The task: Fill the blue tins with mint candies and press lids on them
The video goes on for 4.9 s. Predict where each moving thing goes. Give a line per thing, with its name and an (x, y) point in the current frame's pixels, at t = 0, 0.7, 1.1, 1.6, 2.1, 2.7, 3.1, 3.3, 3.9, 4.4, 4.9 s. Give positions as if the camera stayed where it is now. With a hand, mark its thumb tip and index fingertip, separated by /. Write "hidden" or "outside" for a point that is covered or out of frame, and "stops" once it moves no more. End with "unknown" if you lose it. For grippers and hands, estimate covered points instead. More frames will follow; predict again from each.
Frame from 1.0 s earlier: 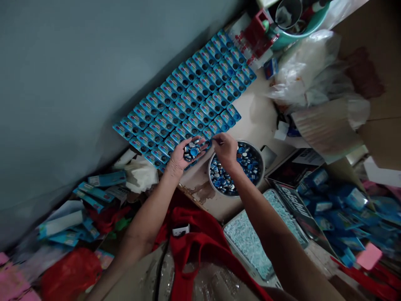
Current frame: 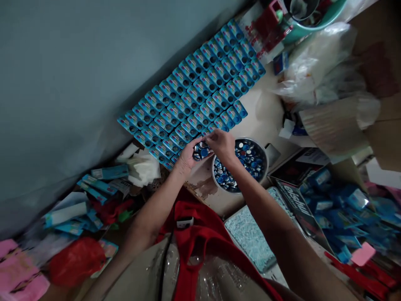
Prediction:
handful of blue tin lids: (201, 150) (189, 146) (188, 154) (190, 150) (180, 143) (184, 143) (190, 149) (189, 149) (177, 146) (184, 151) (177, 147)
left hand: (202, 139)/(205, 137) (186, 133)/(195, 130) (188, 140)/(196, 135) (185, 139)/(190, 133) (174, 132)/(180, 124) (177, 131)/(182, 125) (187, 136)/(194, 130) (183, 137)/(188, 131) (171, 132)/(176, 127) (178, 138)/(183, 131) (167, 135)/(173, 126)
right hand: (206, 139)/(206, 140) (213, 139)/(216, 132) (194, 151)/(193, 150) (190, 160)/(185, 157) (210, 147)/(208, 147) (203, 146)/(202, 144) (193, 157)/(191, 152) (203, 153)/(203, 149) (205, 150)/(207, 144) (190, 153)/(193, 153) (199, 157)/(200, 153)

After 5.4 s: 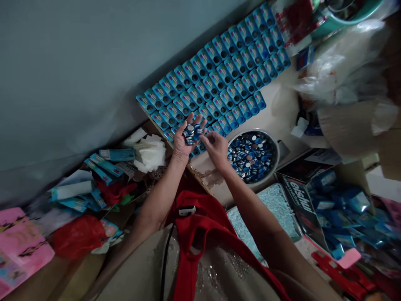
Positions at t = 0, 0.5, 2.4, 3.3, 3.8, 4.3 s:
handful of blue tin lids: (192, 134) (188, 132) (181, 137) (163, 127) (173, 142) (192, 157)
left hand: (187, 121)/(192, 112) (183, 121)/(186, 111) (173, 128)/(180, 118) (153, 120)/(158, 109) (168, 134)/(173, 125) (191, 148)/(195, 143)
right hand: (201, 138)/(205, 141) (208, 148)/(207, 148) (183, 148)/(189, 147) (193, 155)/(190, 156) (191, 153)/(193, 149) (197, 146)/(194, 146)

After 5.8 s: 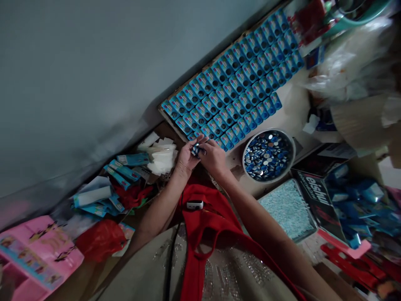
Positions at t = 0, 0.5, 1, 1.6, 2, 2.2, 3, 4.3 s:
handful of blue tin lids: (195, 150) (187, 134) (190, 130) (197, 136) (194, 127) (194, 128) (199, 131) (210, 131)
left hand: (197, 140)/(204, 133) (183, 125)/(188, 120) (186, 120)/(192, 112) (195, 127)/(201, 120) (190, 118)/(197, 112) (188, 117)/(196, 111) (198, 120)/(207, 113) (207, 120)/(213, 124)
right hand: (201, 149)/(197, 148) (213, 141)/(210, 138) (208, 138)/(210, 129) (196, 147)/(193, 145) (216, 139)/(212, 137) (214, 136)/(211, 136) (203, 128)/(200, 128) (209, 130)/(205, 128)

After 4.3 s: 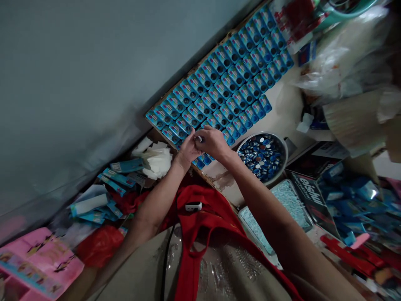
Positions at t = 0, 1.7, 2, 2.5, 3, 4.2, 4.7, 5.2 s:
handful of blue tin lids: (199, 140) (198, 134) (200, 131) (203, 130) (206, 134) (213, 133) (213, 120) (218, 123)
round blue tin lid: hidden hidden hidden hidden hidden (215, 128) (214, 115) (221, 121)
round blue tin lid: hidden hidden hidden hidden hidden (213, 138) (214, 127) (213, 122)
left hand: (196, 128)/(201, 134) (191, 119)/(204, 119) (192, 115)/(206, 113) (195, 113)/(208, 111) (200, 121)/(212, 119) (208, 117)/(218, 116) (206, 105)/(217, 102) (215, 111)/(224, 109)

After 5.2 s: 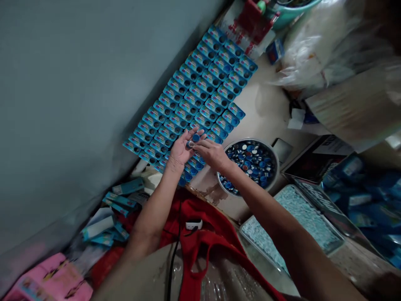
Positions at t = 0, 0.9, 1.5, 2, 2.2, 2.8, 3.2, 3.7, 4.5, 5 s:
handful of blue tin lids: (193, 140) (187, 131) hidden hidden hidden hidden hidden hidden hidden hidden
round blue tin lid: (195, 138) (190, 127) (213, 115) (213, 114) hidden hidden hidden hidden hidden hidden
round blue tin lid: (187, 141) (185, 134) (187, 132) (189, 128) (189, 129) (215, 109) (224, 109) (219, 106) hidden hidden
left hand: (186, 131)/(196, 127) (180, 118)/(189, 115) (185, 118)/(196, 115) (183, 109)/(196, 108) (179, 111)/(197, 111) (196, 108)/(200, 109) (203, 115)/(200, 116) (195, 111)/(191, 111) (202, 122)/(198, 111) (223, 141)/(223, 135)
right hand: (195, 150)/(189, 150) (205, 123)/(204, 119) (214, 116)/(209, 118) (210, 116)/(210, 113) (186, 130)/(188, 127) (216, 110)/(214, 111) (221, 112)/(217, 109) (218, 109)/(220, 106) (204, 95)/(203, 94) (220, 106)/(224, 104)

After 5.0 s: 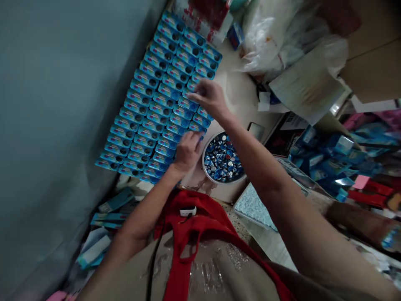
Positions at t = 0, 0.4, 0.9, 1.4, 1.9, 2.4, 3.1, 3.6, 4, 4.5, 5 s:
handful of blue tin lids: hidden hidden (222, 155) (220, 157) (191, 155) (159, 150) (157, 145) (165, 142) (161, 144) (148, 160) (151, 167)
round blue tin lid: hidden hidden hidden hidden hidden hidden (162, 130) (168, 119) (171, 112) (171, 115) hidden
left hand: (204, 140)/(202, 134) (231, 152)/(228, 148) (225, 147)/(226, 146) (221, 147)/(224, 147) (189, 144)/(192, 143) (152, 140)/(155, 138) (148, 138)/(151, 136) (153, 135)/(157, 130) (153, 136)/(156, 134) (139, 152)/(141, 151) (142, 161)/(144, 159)
right hand: (194, 105)/(198, 102) (231, 161)/(229, 154) (244, 148)/(241, 154) (241, 153)/(240, 148) (200, 120)/(205, 119) (175, 106)/(171, 105) (161, 129)/(166, 129) unknown

